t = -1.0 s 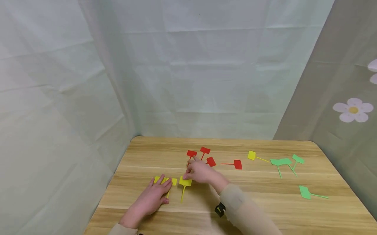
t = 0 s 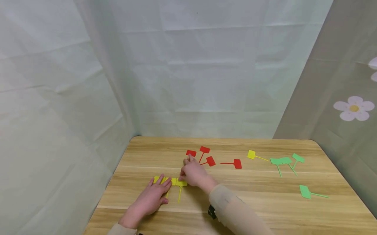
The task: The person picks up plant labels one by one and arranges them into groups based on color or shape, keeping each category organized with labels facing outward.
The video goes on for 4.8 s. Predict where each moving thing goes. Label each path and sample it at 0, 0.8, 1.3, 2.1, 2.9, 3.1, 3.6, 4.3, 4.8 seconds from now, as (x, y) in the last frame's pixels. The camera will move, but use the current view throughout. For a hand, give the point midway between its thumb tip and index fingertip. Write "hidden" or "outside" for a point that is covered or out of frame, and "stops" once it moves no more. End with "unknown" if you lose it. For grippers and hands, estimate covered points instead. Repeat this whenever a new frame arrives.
left hand: (164, 193) (164, 193) (163, 193) (163, 192) (164, 192) (164, 192) (164, 191) (175, 194) (174, 195)
right hand: (174, 180) (174, 181) (174, 180) (175, 177) (176, 176) (177, 176) (177, 176) (189, 171) (191, 171)

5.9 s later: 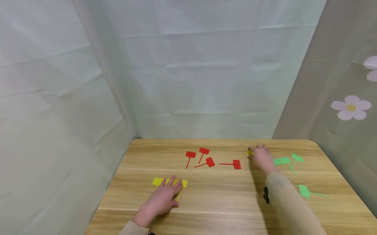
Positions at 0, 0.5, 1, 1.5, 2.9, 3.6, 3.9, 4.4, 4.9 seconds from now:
yellow plant label: (251, 153) (249, 153) hidden hidden (226, 170) (198, 182) (195, 183) stops
right hand: (243, 154) (243, 155) (244, 155) (243, 154) (224, 167) (196, 179) (194, 181) (193, 183) (192, 183)

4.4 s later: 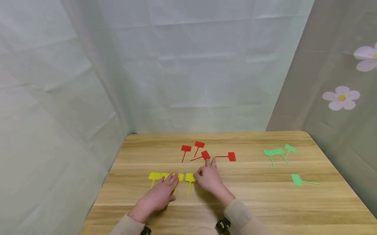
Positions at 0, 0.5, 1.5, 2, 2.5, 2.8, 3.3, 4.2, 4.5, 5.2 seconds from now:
right hand: (189, 177) (188, 177) (188, 178) (189, 177) (188, 176) (187, 172) (182, 156) (175, 152) stops

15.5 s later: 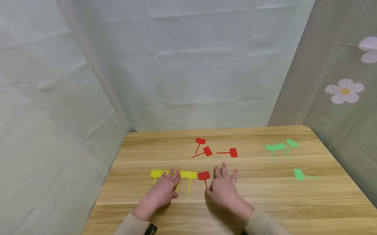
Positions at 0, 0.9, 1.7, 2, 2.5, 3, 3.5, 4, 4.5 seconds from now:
left hand: (173, 187) (173, 187) (173, 187) (173, 186) (173, 186) (178, 183) (198, 184) (198, 187) (198, 187)
right hand: (203, 195) (197, 199) (196, 199) (197, 198) (201, 192) (218, 173) (230, 159) (231, 157) (228, 156)

